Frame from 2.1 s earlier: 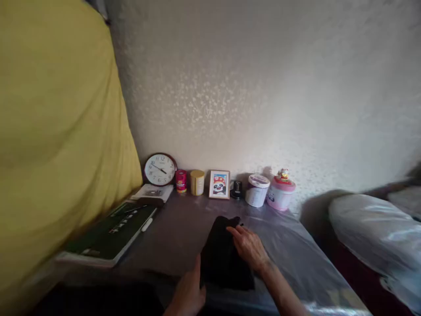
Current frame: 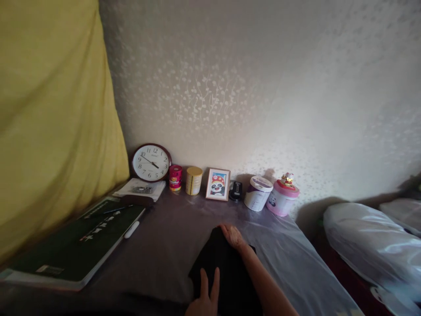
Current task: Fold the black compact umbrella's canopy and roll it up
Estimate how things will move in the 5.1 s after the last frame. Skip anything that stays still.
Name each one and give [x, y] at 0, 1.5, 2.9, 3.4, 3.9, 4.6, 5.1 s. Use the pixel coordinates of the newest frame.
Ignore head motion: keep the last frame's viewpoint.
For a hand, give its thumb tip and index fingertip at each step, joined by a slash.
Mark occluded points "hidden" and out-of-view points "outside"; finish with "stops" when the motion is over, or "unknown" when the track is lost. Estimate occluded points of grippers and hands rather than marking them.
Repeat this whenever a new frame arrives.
left hand: [202, 304]/[218, 273] outside/[207, 265] [204, 292]/[209, 266] [200, 299]/[206, 267] [200, 298]/[205, 266] [200, 299]/[206, 267] [200, 297]/[206, 276]

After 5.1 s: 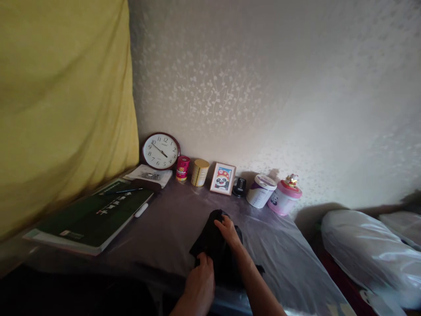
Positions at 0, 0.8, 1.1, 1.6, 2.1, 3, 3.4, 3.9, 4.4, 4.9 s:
left hand: [203, 275]/[209, 259] [208, 269]/[214, 249] [207, 270]/[213, 248] [207, 271]/[211, 249] [203, 281]/[207, 245] [201, 282]/[207, 246] [203, 284]/[207, 247] [205, 281]/[207, 254] [214, 273]/[220, 251] [204, 275]/[214, 250]
right hand: [215, 220]/[216, 216] [211, 239]/[205, 238] [216, 225]/[210, 223] [232, 213]/[228, 216] [246, 236]/[242, 241] [247, 231]/[246, 242] [237, 217]/[235, 221] [220, 215]/[217, 218] [213, 223]/[209, 224] [210, 233]/[205, 230]

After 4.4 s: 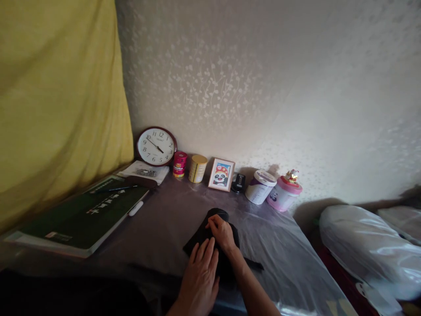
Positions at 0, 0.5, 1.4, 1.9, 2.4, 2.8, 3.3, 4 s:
left hand: [212, 273]/[218, 249] [202, 275]/[212, 248] [201, 277]/[206, 248] [198, 284]/[205, 246] [197, 283]/[205, 246] [197, 286]/[205, 247] [199, 281]/[202, 252] [200, 279]/[210, 249]
right hand: [211, 220]/[207, 222] [208, 231]/[202, 229] [230, 209]/[225, 211] [241, 231]/[237, 236] [239, 226]/[236, 237] [231, 214]/[227, 218] [218, 214]/[215, 214] [209, 235]/[204, 233]

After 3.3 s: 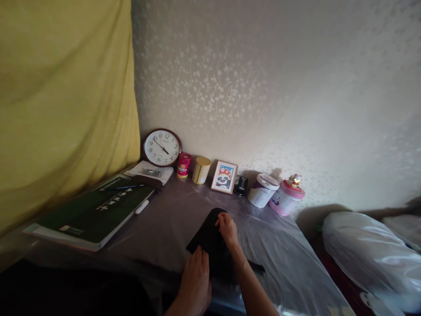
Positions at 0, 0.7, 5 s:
right hand: [221, 215]/[218, 215] [212, 235]/[207, 233] [219, 220]/[217, 223]

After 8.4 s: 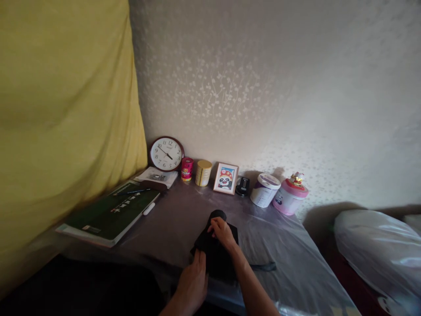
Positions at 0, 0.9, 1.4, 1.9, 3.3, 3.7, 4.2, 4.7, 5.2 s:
left hand: [200, 274]/[204, 252] [200, 274]/[209, 247] [201, 274]/[206, 245] [200, 273]/[205, 244] [199, 274]/[202, 243] [199, 275]/[201, 243] [198, 272]/[204, 243] [198, 271]/[200, 245] [198, 269]/[198, 245]
right hand: [212, 221]/[209, 222] [210, 240]/[205, 238] [215, 218]/[208, 220] [240, 220]/[236, 223] unknown

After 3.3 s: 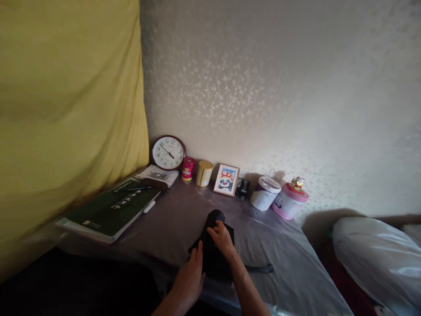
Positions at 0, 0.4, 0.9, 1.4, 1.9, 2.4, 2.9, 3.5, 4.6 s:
left hand: [197, 275]/[201, 243] [198, 275]/[200, 243] [196, 272]/[203, 244] [196, 271]/[199, 245] [196, 270]/[197, 245] [198, 268]/[197, 245] [198, 269]/[197, 245] [205, 262]/[198, 245] [192, 269]/[198, 245]

